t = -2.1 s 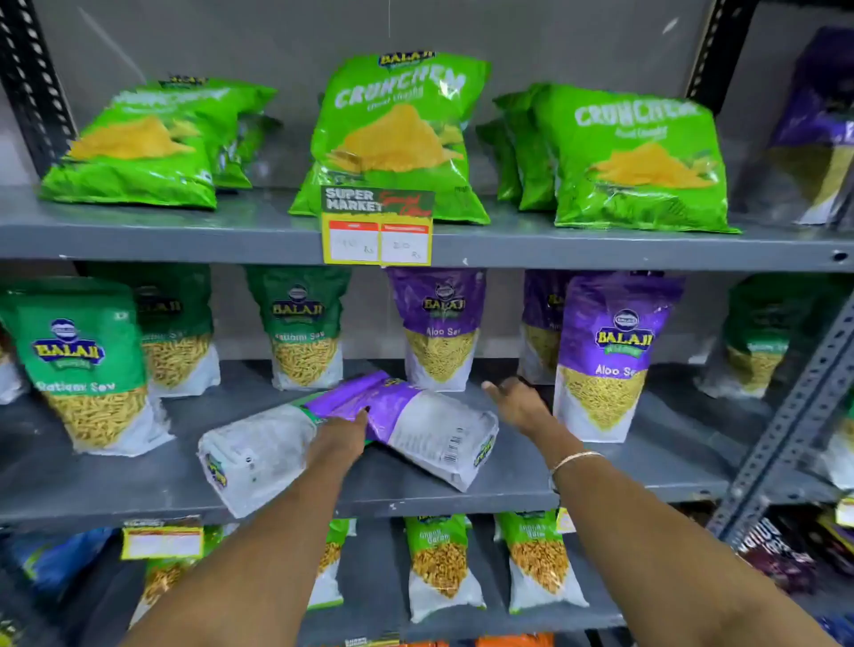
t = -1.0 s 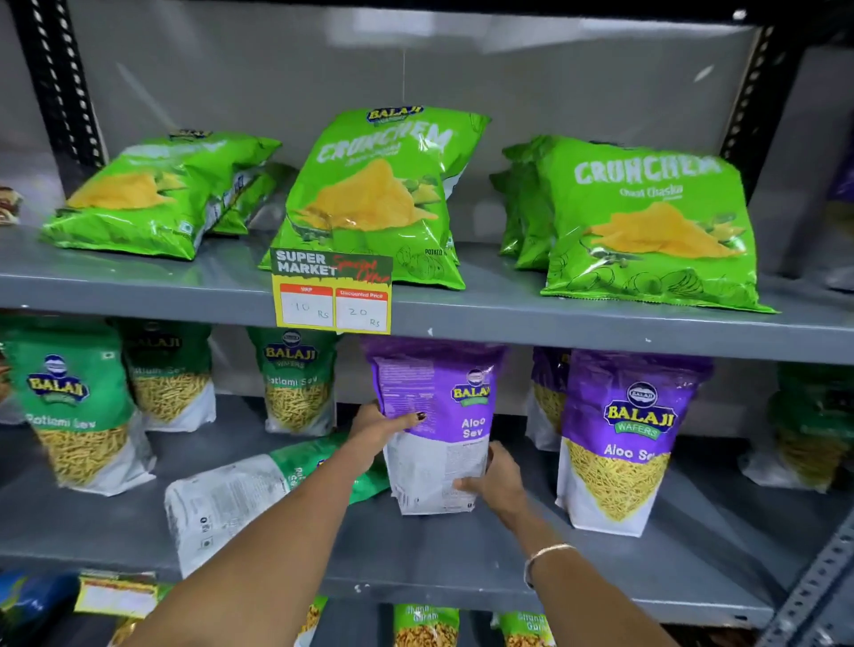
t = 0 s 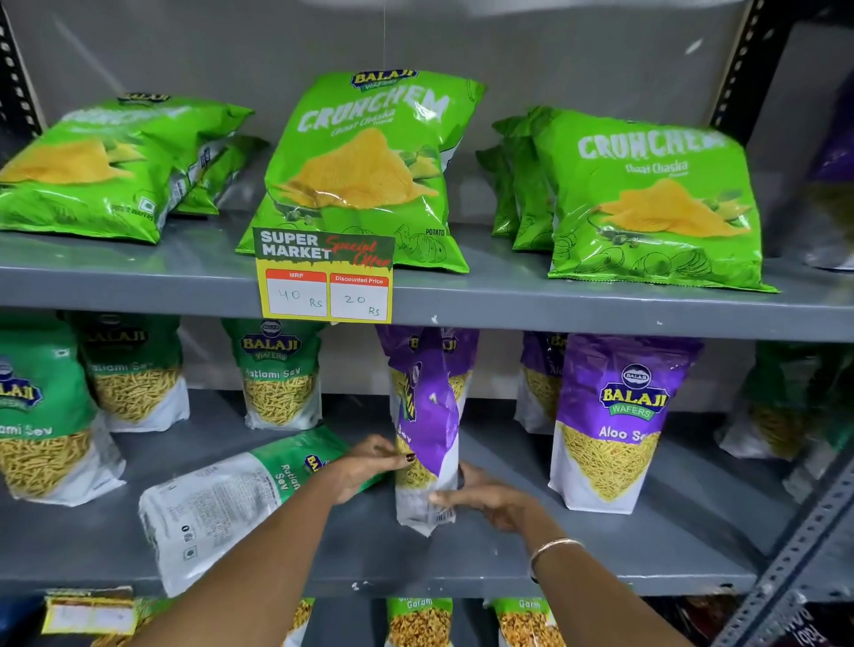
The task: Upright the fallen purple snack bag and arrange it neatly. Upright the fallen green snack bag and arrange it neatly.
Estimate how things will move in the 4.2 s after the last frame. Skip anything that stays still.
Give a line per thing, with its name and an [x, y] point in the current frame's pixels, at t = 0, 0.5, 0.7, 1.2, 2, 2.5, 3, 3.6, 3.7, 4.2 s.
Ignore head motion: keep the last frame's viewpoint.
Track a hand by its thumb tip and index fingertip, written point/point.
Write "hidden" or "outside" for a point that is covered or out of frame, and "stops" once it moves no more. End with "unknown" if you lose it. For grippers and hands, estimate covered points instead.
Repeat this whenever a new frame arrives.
purple Aloo Sev snack bag: [427, 427] [441, 426] [441, 419] stops
green Ratlami Sev snack bag: [243, 504] [243, 504] [243, 504] [243, 504] [241, 513] [254, 417] [243, 408] [220, 416] [224, 419] [236, 424]
left hand: [405, 467]/[397, 447] [415, 470]/[386, 431] [407, 474]/[397, 448] [376, 462]/[348, 439] [194, 499]/[186, 511] [205, 483]/[215, 443] [212, 489]/[205, 443] [182, 489]/[206, 455] [186, 477]/[205, 464] [219, 457]/[218, 441]
right hand: [424, 510]/[426, 472] [436, 498]/[453, 459] [460, 482]/[468, 451] [469, 492]/[484, 503] [297, 476]/[284, 485] [267, 394]/[292, 380] [246, 449]/[298, 427] [184, 510]/[253, 471] [171, 516]/[249, 471] [219, 500]/[263, 460]

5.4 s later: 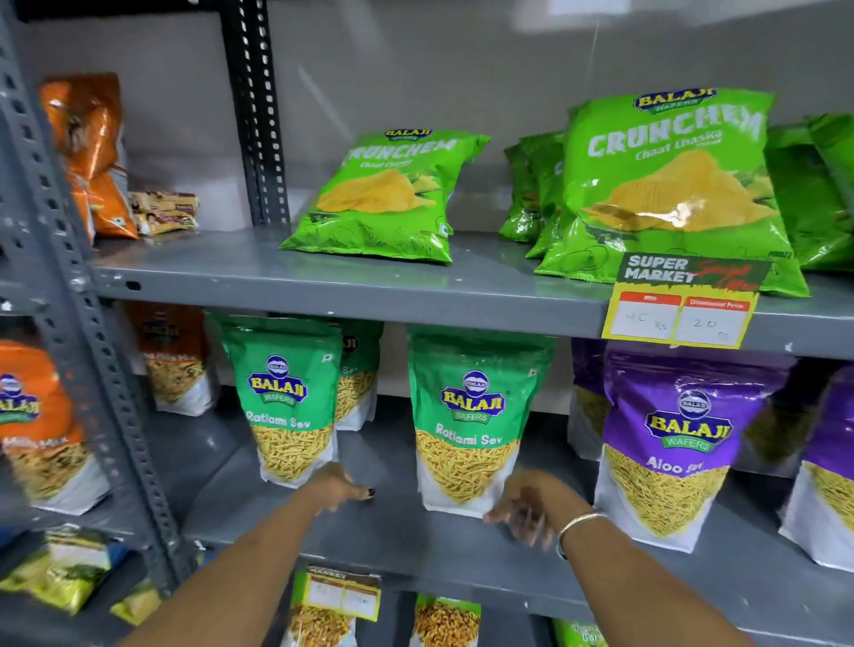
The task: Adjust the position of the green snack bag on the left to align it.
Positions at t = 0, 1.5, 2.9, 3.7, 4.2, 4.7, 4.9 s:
green Ratlami Sev snack bag: [471, 420] [471, 420] [471, 420] [469, 417] [472, 456] [473, 460] [462, 469]
green Ratlami Sev snack bag: [283, 399] [251, 443] stops
left hand: [369, 490]/[349, 495] [239, 514]/[231, 478] [222, 546]/[199, 562] [453, 491]/[430, 463] [448, 540]/[424, 505] [453, 550]/[414, 497] [462, 523]/[409, 464]
right hand: [485, 520]/[502, 521] [267, 501]/[306, 474] [314, 525]/[363, 494] [478, 499]/[483, 462] [479, 545]/[495, 495] [477, 552]/[509, 500] [558, 545]/[599, 517]

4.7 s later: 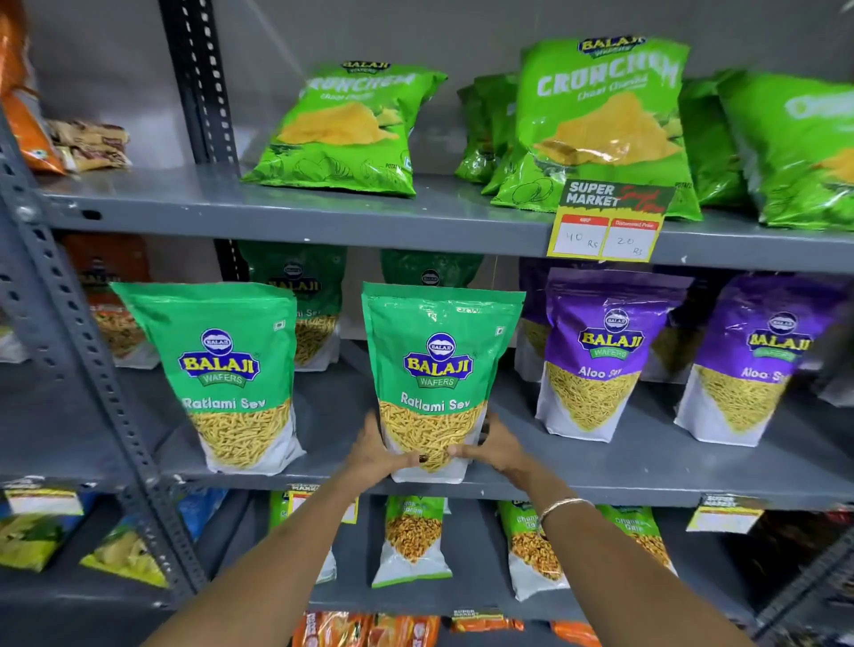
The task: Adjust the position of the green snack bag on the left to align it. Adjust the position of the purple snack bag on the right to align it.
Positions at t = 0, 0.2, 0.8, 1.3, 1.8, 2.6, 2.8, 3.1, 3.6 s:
purple Aloo Sev snack bag: [600, 355] [600, 355] [593, 355] [609, 380] [626, 391] stops
purple Aloo Sev snack bag: [753, 360] [753, 360] [753, 360] [753, 360] [753, 360] [753, 360] [735, 359] [761, 375] [794, 397]
left hand: [423, 453]/[385, 417] [431, 426]/[381, 383] [590, 410]/[564, 392] [606, 444]/[564, 423] [634, 455]/[569, 434] [740, 413]/[684, 373] [737, 418]/[699, 389] [759, 436]/[744, 417] [785, 457]/[754, 442]
right hand: [443, 451]/[468, 412] [509, 442]/[541, 419] [608, 417]/[607, 395] [625, 445]/[618, 417] [641, 456]/[624, 426] [771, 408]/[801, 394] [763, 417]/[756, 402] [781, 437]/[785, 415] [824, 462]/[828, 436]

